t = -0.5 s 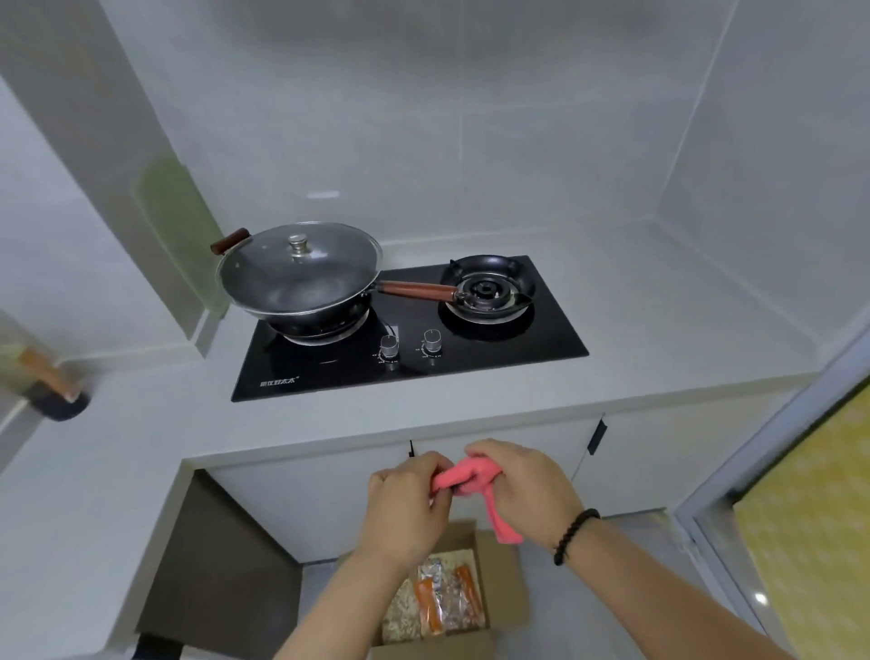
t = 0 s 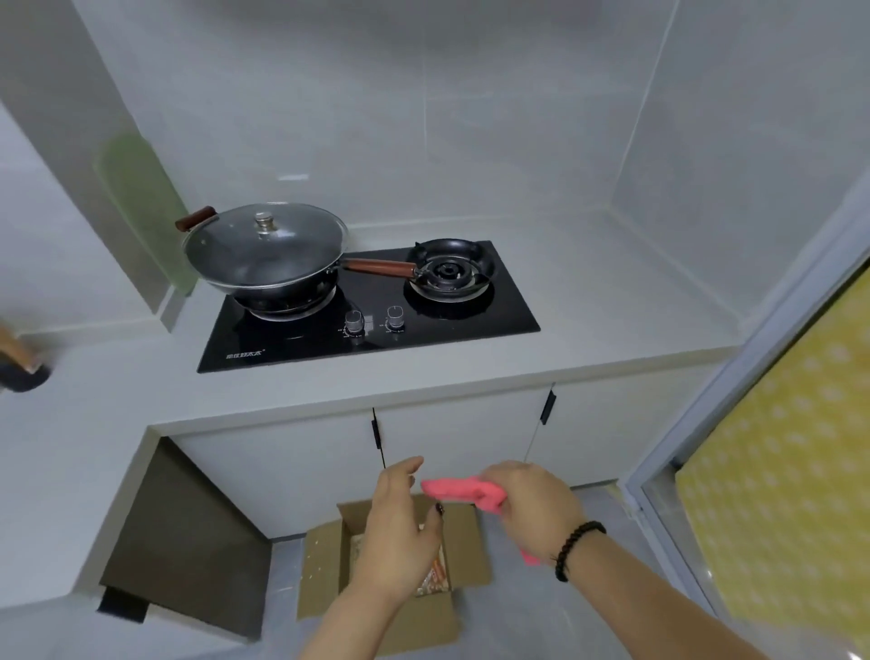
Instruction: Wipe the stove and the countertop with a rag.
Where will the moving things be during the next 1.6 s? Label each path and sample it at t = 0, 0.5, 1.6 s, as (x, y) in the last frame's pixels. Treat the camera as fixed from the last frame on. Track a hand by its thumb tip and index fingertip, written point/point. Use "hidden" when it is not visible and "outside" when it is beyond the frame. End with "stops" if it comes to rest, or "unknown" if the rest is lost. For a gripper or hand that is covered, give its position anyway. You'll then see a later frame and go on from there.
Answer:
pink rag: (474, 494) (665, 469) (645, 259)
left hand: (434, 505)/(423, 455) (676, 483)/(654, 436) (599, 274)/(584, 251)
right hand: (500, 496)/(477, 494) (685, 454)/(633, 438) (660, 254)/(662, 258)

